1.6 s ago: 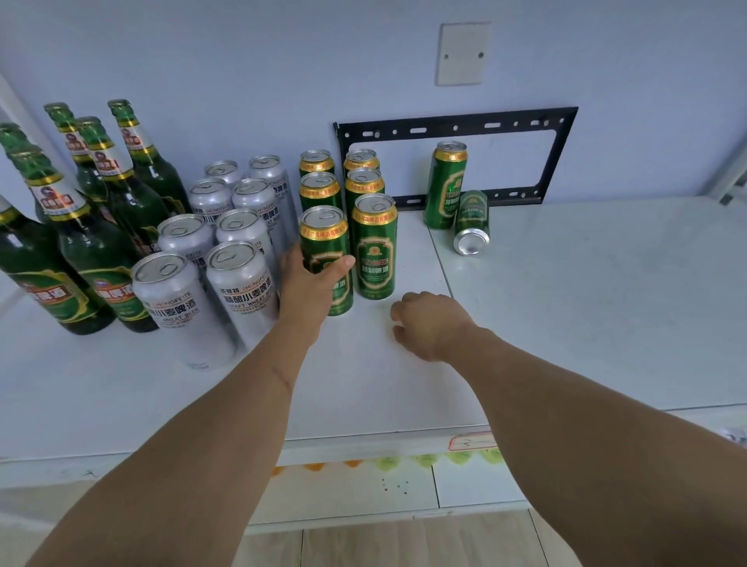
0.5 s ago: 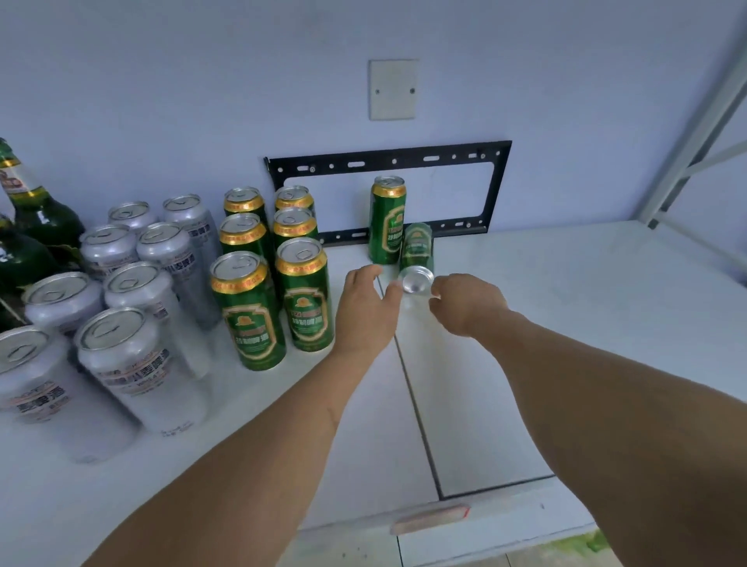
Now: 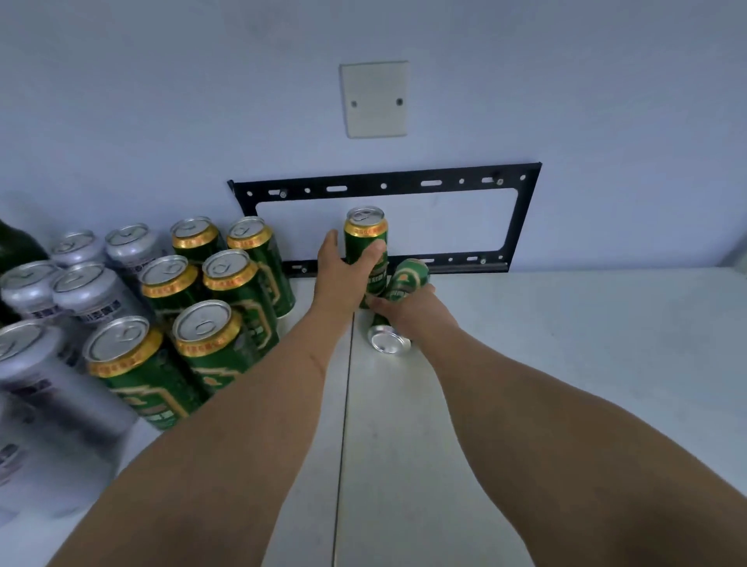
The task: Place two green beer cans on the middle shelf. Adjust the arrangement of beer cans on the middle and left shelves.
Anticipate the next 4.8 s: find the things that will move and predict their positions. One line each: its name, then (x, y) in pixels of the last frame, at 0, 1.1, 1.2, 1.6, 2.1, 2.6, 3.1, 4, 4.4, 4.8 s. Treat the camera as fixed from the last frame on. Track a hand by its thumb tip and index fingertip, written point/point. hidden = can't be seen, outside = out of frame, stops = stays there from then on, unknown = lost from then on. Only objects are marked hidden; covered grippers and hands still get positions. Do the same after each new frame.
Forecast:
green beer can with gold rim: (366, 250) (352, 348) (338, 382) outside (88, 508) (109, 470) (116, 477) stops
green beer can with gold rim: (398, 306) (419, 458) (419, 513) outside outside outside (194, 494) (200, 481) stops
left hand: (380, 241)/(334, 230) (377, 312)/(359, 305) (363, 344)/(348, 333) (215, 562)/(189, 500) (100, 512)/(92, 435) (113, 504)/(122, 453) outside/(102, 558) outside/(7, 444) (116, 236)/(126, 211) (199, 233)/(195, 196)
right hand: (366, 296)/(417, 296) (389, 471)/(428, 442) (383, 526)/(425, 484) outside outside outside (136, 540)/(207, 460) (256, 435)/(298, 379) (211, 247)/(239, 228) (218, 238)/(259, 206)

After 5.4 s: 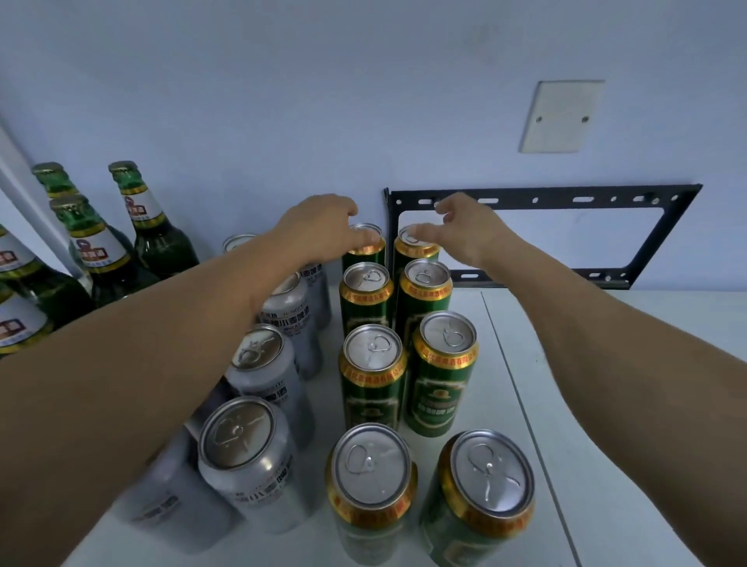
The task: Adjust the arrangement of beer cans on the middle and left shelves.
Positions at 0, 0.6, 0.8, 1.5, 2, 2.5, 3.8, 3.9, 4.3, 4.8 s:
green beer can with gold rim: (371, 493) (371, 493) (371, 493) (383, 521) (380, 508) (376, 492) (405, 486) stops
green beer can with gold rim: (479, 500) (479, 500) (479, 500) (475, 503) (461, 480) (479, 455) (486, 497) stops
left hand: (381, 237)/(356, 210) (387, 289)/(363, 253) (407, 319)/(388, 280) (472, 525)/(425, 376) (440, 535)/(371, 397) (421, 521)/(374, 443) (243, 218)/(230, 203) (252, 229)/(236, 211) (261, 258)/(250, 236) (263, 248)/(244, 231)
right hand: (406, 227)/(436, 208) (411, 280)/(434, 249) (430, 330)/(431, 296) outside/(458, 425) outside/(493, 414) (426, 565)/(471, 507) (284, 242)/(300, 209) (283, 248)/(292, 208) (288, 261)/(295, 218) (280, 253)/(296, 212)

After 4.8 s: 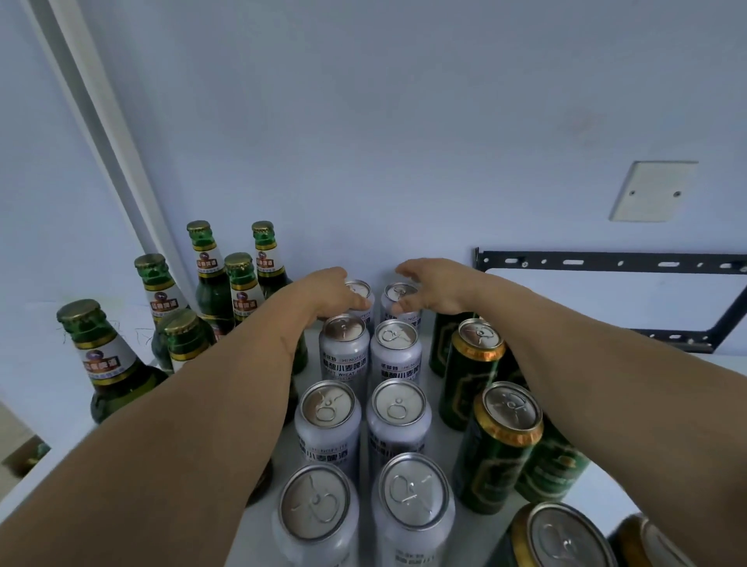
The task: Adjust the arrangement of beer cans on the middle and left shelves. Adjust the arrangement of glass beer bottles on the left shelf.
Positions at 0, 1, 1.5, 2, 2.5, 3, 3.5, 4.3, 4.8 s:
white beer can: (317, 520) (317, 520) (317, 520) (317, 520) (315, 534) (316, 531) (318, 522) (335, 513) (335, 513)
white beer can: (413, 512) (413, 512) (413, 512) (413, 512) (397, 548) (419, 509) (420, 509) (427, 525) (427, 525)
left hand: (373, 302)/(348, 283) (361, 373)/(339, 335) (368, 402)/(353, 370) (341, 505)/(326, 407) (337, 539)/(340, 462) (327, 557)/(329, 452) (338, 549)/(323, 443) outside (108, 371)/(123, 333)
right hand: (391, 307)/(397, 267) (388, 396)/(387, 348) (383, 433)/(398, 380) (376, 504)/(406, 367) (369, 510)/(420, 406) outside/(443, 499) outside/(434, 531) outside (198, 380)/(227, 357)

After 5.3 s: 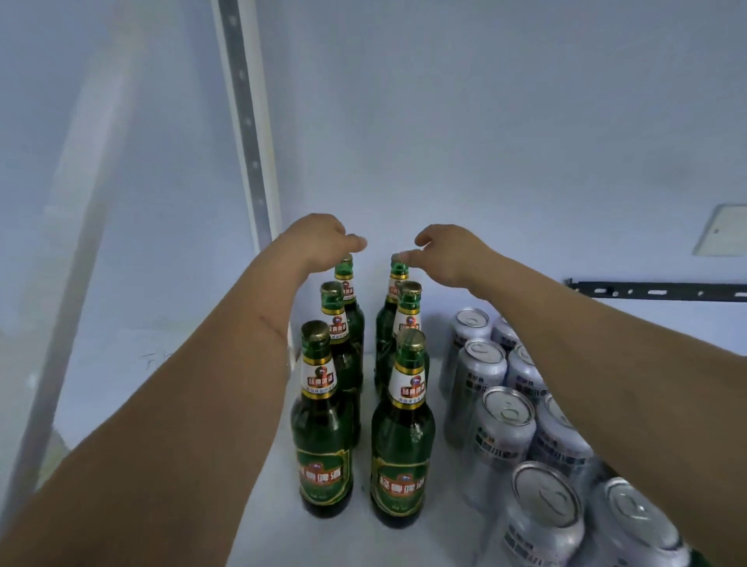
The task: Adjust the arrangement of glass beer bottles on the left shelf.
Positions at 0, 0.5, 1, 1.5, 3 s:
green glass beer bottle: (402, 444) (402, 444) (402, 444) (402, 444) (408, 422)
left hand: (367, 237)/(344, 239) (353, 271)/(348, 258) (357, 264)/(338, 260) (354, 304)/(341, 307) (353, 455)/(323, 416)
right hand: (397, 251)/(417, 238) (386, 271)/(402, 268) (395, 267)/(410, 272) (399, 301)/(405, 287) (363, 478)/(412, 434)

